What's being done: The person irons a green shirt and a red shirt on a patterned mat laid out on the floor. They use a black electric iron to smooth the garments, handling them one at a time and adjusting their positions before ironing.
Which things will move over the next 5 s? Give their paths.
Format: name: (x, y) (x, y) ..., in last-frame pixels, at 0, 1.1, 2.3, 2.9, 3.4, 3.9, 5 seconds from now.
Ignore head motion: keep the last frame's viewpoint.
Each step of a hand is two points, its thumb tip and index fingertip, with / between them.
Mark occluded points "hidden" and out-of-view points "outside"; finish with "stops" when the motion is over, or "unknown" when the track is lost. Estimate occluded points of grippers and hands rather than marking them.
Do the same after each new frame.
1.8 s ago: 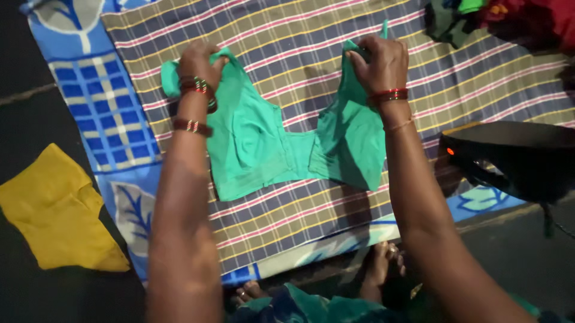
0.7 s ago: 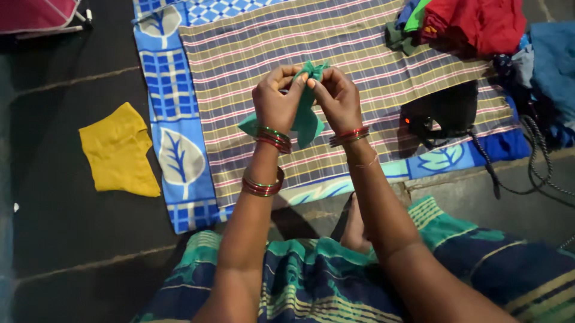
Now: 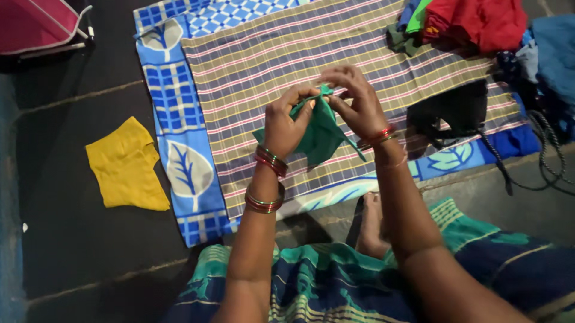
green blouse: (318, 133) (314, 108) (283, 112) (307, 97) (304, 93) (286, 28) (287, 109)
left hand: (312, 102)/(315, 90) (327, 125)/(303, 124) (261, 110)/(257, 78) (283, 104)/(272, 80) (284, 98)/(272, 92) (253, 62)/(247, 50) (278, 140)/(271, 142)
right hand: (329, 101)/(325, 83) (324, 67)/(336, 62) (341, 58)/(344, 45) (360, 23)/(364, 23) (349, 16)/(352, 13) unknown

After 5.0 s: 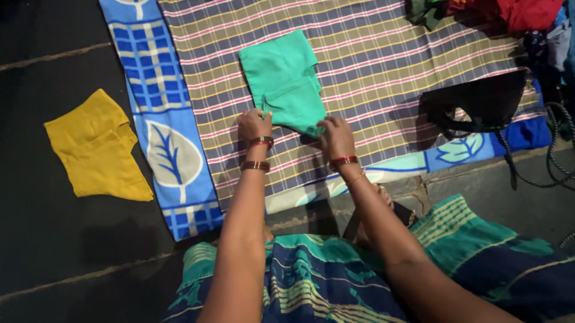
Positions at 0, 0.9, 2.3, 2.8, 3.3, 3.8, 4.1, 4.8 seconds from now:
black electric iron: (473, 103) (473, 103) (351, 87) (307, 120) (297, 112) (278, 89) (278, 90) (307, 124)
left hand: (270, 114)/(262, 115) (280, 119)/(264, 101) (264, 115)/(257, 116) (261, 117)/(257, 120) (261, 118)/(258, 120) (256, 116)/(255, 117) (255, 115)/(254, 117) (259, 119)/(257, 118)
right hand: (322, 135)/(320, 127) (435, 148)/(451, 150) (363, 88)/(372, 79) (315, 119)/(324, 105) (298, 104)/(314, 96) (275, 80)/(292, 71) (274, 80)/(292, 70) (307, 115)/(326, 111)

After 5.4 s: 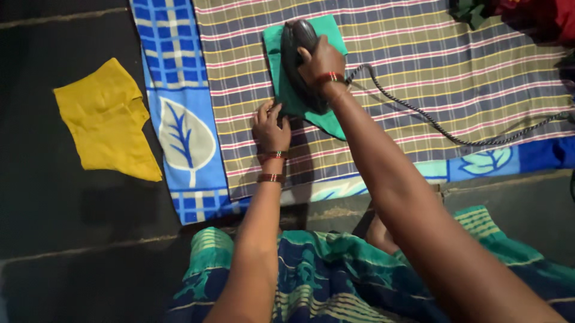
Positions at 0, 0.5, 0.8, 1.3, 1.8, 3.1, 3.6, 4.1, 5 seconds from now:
green blouse: (307, 70) (307, 70) (307, 70) (307, 70) (307, 70) (303, 58) (310, 15) (267, 71) (263, 79)
black electric iron: (305, 65) (305, 71) (300, 57) (307, 70) (341, 111) (364, 51) (365, 54) (369, 47) (304, 112)
left hand: (285, 119)/(280, 105) (284, 118)/(280, 107) (283, 118)/(280, 106) (281, 119)/(279, 107) (286, 121)/(282, 106) (311, 99)/(319, 82) outside/(283, 6) (227, 88)/(232, 89) (227, 88)/(229, 92)
right hand: (300, 51)/(320, 48) (300, 56)/(319, 48) (294, 43)/(313, 34) (302, 56)/(321, 47) (339, 102)/(360, 92) (362, 37)/(387, 31) (362, 39)/(387, 34) (368, 31)/(384, 41) (297, 107)/(308, 95)

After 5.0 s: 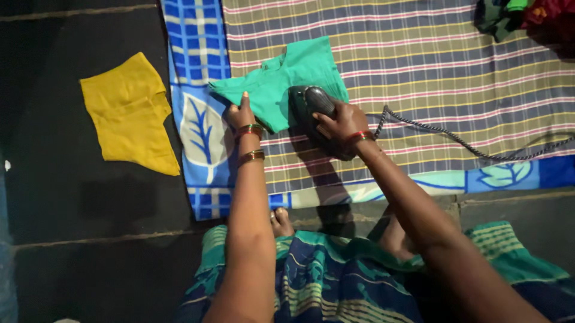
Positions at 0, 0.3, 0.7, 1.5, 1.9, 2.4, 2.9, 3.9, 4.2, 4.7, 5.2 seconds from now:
black electric iron: (322, 120) (308, 101) (305, 109) (323, 118) (316, 92) (317, 103) (313, 100) (334, 113) (335, 86) (344, 117) (337, 89)
left hand: (246, 93)/(247, 96) (242, 89)/(245, 98) (237, 89)/(243, 101) (240, 91)/(242, 103) stops
right hand: (315, 115)/(326, 104) (301, 94)/(320, 92) (299, 109)/(314, 100) (313, 110)/(335, 112) (308, 76)/(328, 83) (309, 95)/(328, 94) (307, 93)/(326, 91) (329, 101)/(349, 105) (331, 74)/(350, 82) (340, 108)/(360, 111) (332, 79)/(352, 82)

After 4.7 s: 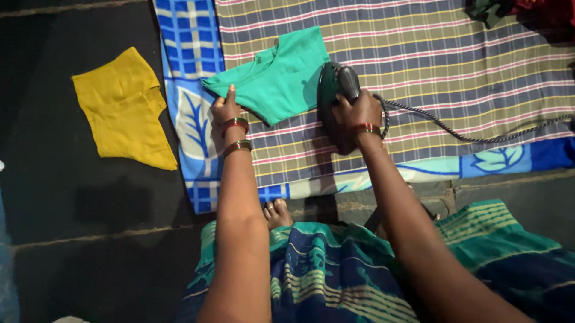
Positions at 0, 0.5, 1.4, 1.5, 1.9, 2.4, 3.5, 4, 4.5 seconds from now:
black electric iron: (341, 106) (334, 78) (324, 92) (326, 103) (319, 108) (341, 82) (304, 113) (303, 113) (305, 106)
right hand: (337, 97)/(357, 100) (329, 68)/(349, 71) (318, 85)/(335, 84) (320, 97)/(337, 93) (316, 115)/(328, 96) (333, 70)/(355, 74) (301, 121)/(313, 100) (297, 120)/(311, 102) (298, 106)/(319, 96)

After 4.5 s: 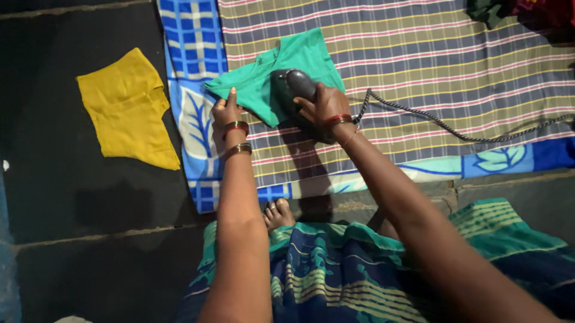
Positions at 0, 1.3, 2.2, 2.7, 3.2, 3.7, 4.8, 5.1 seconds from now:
green blouse: (280, 78) (280, 78) (280, 78) (280, 78) (280, 78) (280, 78) (285, 59) (267, 53)
black electric iron: (302, 103) (333, 73) (335, 73) (343, 114) (343, 69) (356, 108) (360, 80) (366, 101)
left hand: (233, 89)/(237, 102) (233, 92)/(237, 102) (232, 92)/(235, 104) (233, 92)/(237, 103) (233, 92)/(237, 102) (232, 89)/(237, 98) (248, 41)/(244, 47) (232, 27)/(232, 34)
right hand: (295, 103)/(315, 93) (328, 58)/(347, 66) (330, 60)/(350, 65) (337, 103)/(358, 107) (337, 57)/(358, 58) (353, 97)/(373, 103) (357, 69)/(378, 73) (363, 90)/(384, 96)

